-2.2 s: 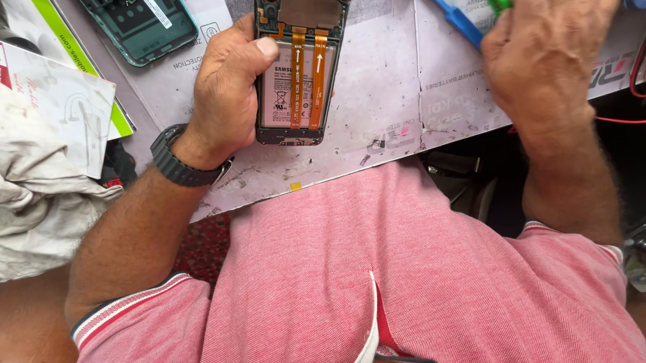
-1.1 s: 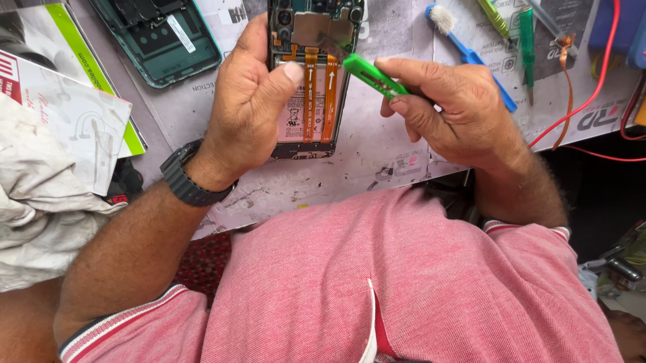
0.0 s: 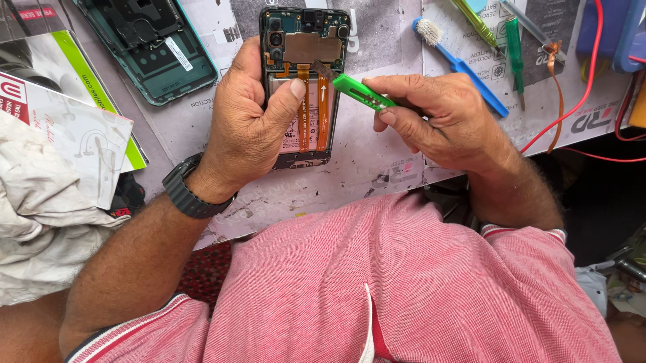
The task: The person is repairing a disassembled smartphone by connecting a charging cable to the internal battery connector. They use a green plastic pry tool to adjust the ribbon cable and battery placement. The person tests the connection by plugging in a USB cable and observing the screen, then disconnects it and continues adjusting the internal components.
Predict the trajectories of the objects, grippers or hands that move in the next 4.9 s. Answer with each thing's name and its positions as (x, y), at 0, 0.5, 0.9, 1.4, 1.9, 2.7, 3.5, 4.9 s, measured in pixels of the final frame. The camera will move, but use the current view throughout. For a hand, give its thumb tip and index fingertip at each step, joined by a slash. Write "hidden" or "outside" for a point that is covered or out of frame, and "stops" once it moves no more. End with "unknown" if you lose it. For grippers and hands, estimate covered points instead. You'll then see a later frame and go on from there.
green utility knife: (369, 96) (364, 99) (361, 97) (358, 99) (373, 95) (368, 98) (366, 136) (379, 107)
left hand: (301, 82)/(301, 57) (294, 81)/(305, 58) (294, 81)/(307, 57) (295, 82)/(308, 64) (292, 82)/(303, 63) (290, 79)/(300, 58) (298, 112)/(296, 50) (328, 126)/(278, 29)
right hand: (383, 115)/(369, 81) (374, 119)/(363, 84) (373, 118)/(361, 82) (374, 117)/(354, 91) (384, 112)/(377, 79) (390, 109)/(365, 87) (380, 150)/(366, 125) (384, 121)/(380, 99)

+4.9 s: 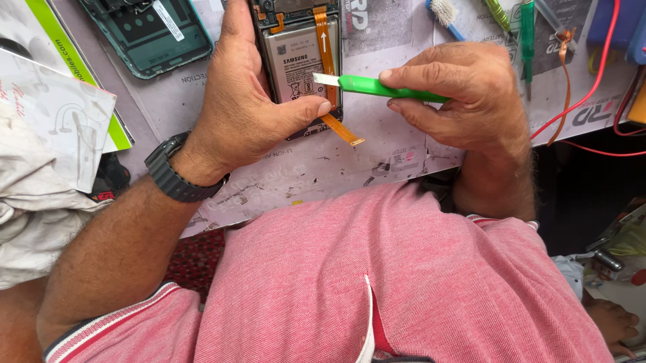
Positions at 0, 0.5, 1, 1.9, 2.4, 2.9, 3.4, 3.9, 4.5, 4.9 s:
opened smartphone: (299, 52) (299, 60) (304, 64) (311, 116) (310, 130) (315, 138) (307, 166) (320, 137) (318, 121) (318, 120)
green utility knife: (382, 88) (365, 89) (408, 63) (389, 81) stops
left hand: (329, 104)/outside (326, 107)/outside (324, 99)/(312, 55) (328, 135)/(320, 100) (336, 168)/(302, 68) (344, 181)/(312, 74) (343, 211)/(292, 107) (350, 187)/(308, 79) (343, 182)/(305, 43) (343, 177)/(303, 47)
right hand: (389, 101)/(386, 76) (381, 107)/(382, 83) (401, 90)/(411, 63) outside outside outside (394, 213)/(410, 220) (362, 178)/(351, 168) (352, 176)/(337, 148) (352, 175)/(333, 151)

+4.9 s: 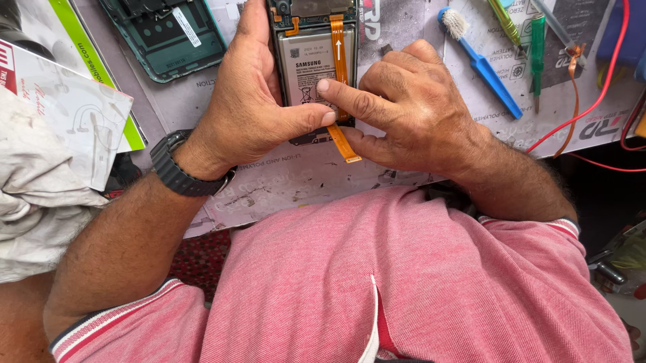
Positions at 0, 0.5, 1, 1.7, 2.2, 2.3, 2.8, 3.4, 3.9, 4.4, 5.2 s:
right hand: (346, 126)/(327, 91) (345, 126)/(327, 83) (342, 126)/(328, 82) (338, 129)/(328, 79) (335, 128)/(316, 88) (337, 130)/(310, 85) (335, 130)/(310, 71) (333, 133)/(321, 69) (338, 126)/(324, 63) (338, 126)/(328, 63) (342, 124)/(334, 59)

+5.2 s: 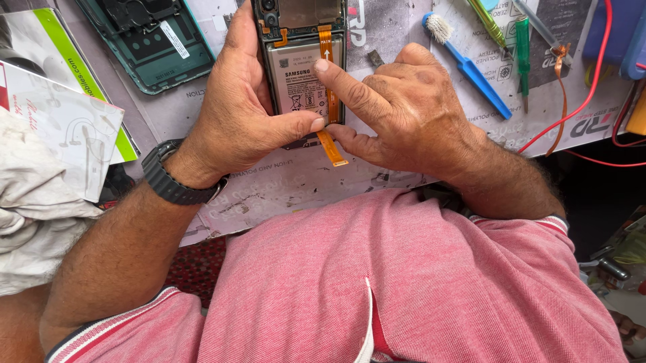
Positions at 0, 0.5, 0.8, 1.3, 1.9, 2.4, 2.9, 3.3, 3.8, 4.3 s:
left hand: (320, 121)/outside (321, 121)/outside (320, 120)/outside (323, 118)/outside (323, 120)/outside (322, 122)/outside (322, 122)/outside (314, 113)/outside (320, 115)/(282, 10) (321, 115)/(284, 14)
right hand: (333, 128)/(322, 65) (331, 125)/(322, 65) (334, 124)/(316, 80) (335, 126)/(316, 79) (335, 127)/(320, 76) (338, 127)/(321, 74) (342, 124)/(331, 70) (342, 114)/(337, 53) (345, 119)/(324, 86) (343, 122)/(324, 81)

